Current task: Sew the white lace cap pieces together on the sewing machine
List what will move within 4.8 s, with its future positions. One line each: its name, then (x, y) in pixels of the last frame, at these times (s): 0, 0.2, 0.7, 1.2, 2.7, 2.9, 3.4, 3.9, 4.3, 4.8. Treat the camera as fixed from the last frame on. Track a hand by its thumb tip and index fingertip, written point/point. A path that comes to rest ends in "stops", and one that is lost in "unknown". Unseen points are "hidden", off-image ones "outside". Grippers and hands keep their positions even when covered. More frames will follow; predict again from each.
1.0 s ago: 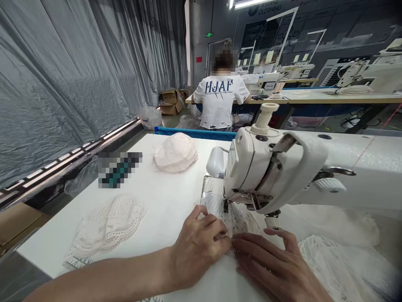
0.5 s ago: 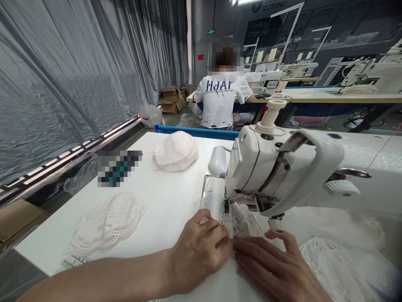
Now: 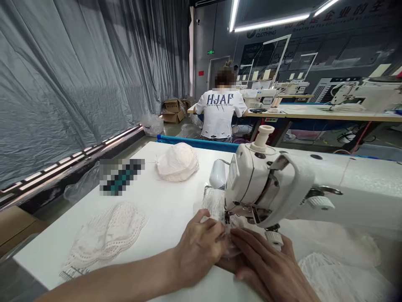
white lace cap piece: (223, 214) (222, 210) (223, 212) (221, 212) outside hidden hidden hidden (187, 263) (198, 244)
left hand: (228, 239)/(224, 242) (226, 232)/(226, 232) (222, 237)/(221, 239) (220, 235)/(220, 238) outside unknown
right hand: (235, 270)/(232, 237) (235, 260)/(232, 229) (243, 271)/(239, 241) (244, 265)/(239, 241) outside unknown

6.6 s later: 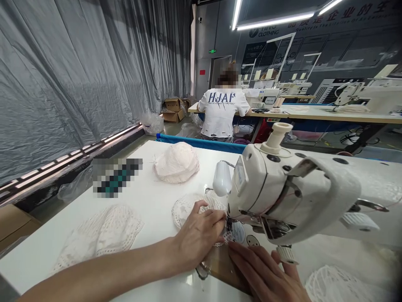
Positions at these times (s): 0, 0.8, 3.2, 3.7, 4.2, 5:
white lace cap piece: (196, 214) (198, 214) hidden (313, 295) outside outside
white lace cap piece: (339, 285) (339, 285) (339, 285) (280, 283) (224, 280) (225, 293)
left hand: (223, 230)/(226, 230) (227, 240)/(229, 249) unknown
right hand: (247, 282)/(231, 252) (248, 291)/(233, 263) outside unknown

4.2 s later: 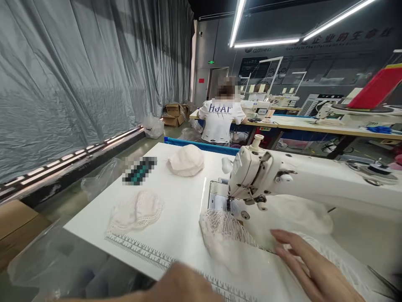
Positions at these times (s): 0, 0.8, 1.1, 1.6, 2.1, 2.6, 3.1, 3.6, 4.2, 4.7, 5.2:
white lace cap piece: (227, 245) (228, 256) (228, 259) outside outside outside outside outside outside outside (234, 275)
left hand: (229, 301)/(232, 294) (234, 233)/(229, 234) (236, 258)/(238, 231) outside outside outside outside outside outside outside (240, 242)/(235, 246)
right hand: (278, 254)/(271, 236) (242, 248)/(241, 235) (245, 258)/(243, 255) (254, 295)/outside outside outside outside outside outside outside (243, 244)/(258, 260)

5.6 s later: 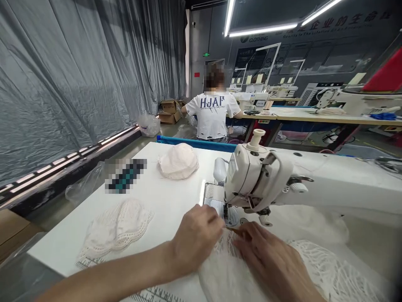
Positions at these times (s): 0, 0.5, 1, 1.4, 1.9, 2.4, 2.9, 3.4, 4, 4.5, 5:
white lace cap piece: (229, 268) (223, 255) (230, 239) (233, 239) (233, 234) (230, 235) (230, 231) (231, 230) (230, 217) (223, 203) (225, 207)
left hand: (216, 224)/(220, 230) (220, 236)/(211, 241) (222, 218)/(214, 223) (238, 273)/(228, 246) (236, 256)/(226, 244) (216, 243)/(218, 250) (219, 243)/(219, 253) (222, 247)/(222, 255) (226, 242)/(225, 239) (224, 221)/(225, 221) (224, 229)/(225, 231)
right hand: (241, 237)/(241, 236) (238, 253)/(231, 240) (244, 227)/(233, 218) (239, 296)/(234, 252) (247, 251)/(236, 250) (242, 253)/(232, 254) (249, 266)/(233, 265) (244, 262)/(232, 270) (237, 276)/(233, 233) (232, 247)/(230, 215) (236, 258)/(231, 232)

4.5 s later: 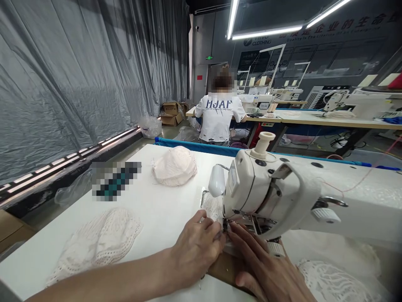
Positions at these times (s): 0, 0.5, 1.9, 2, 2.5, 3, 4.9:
white lace cap piece: (221, 216) (223, 221) (180, 282) (180, 283) (180, 301) (184, 297) (195, 240)
left hand: (222, 239)/(223, 239) (222, 250)/(223, 252) outside outside (214, 264)/(224, 249) (206, 242)/(216, 238) (209, 231)/(212, 243)
right hand: (231, 274)/(230, 232) (235, 292)/(231, 254) outside outside outside (242, 284)/(222, 273) (234, 298)/(224, 266)

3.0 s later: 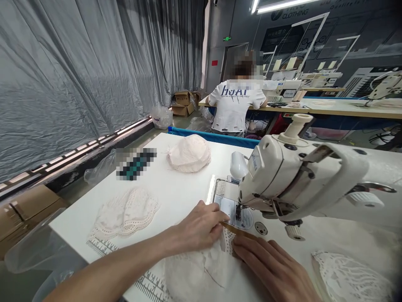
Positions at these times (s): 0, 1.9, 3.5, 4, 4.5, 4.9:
white lace cap piece: (200, 264) (210, 221) (213, 198) (213, 193) (210, 200) outside
left hand: (220, 224)/(230, 221) (223, 214)/(226, 224) (231, 226)/(234, 232) (232, 223)/(235, 223) (194, 214)/(191, 220) outside
right hand: (256, 260)/(235, 250) (248, 270)/(238, 245) unknown

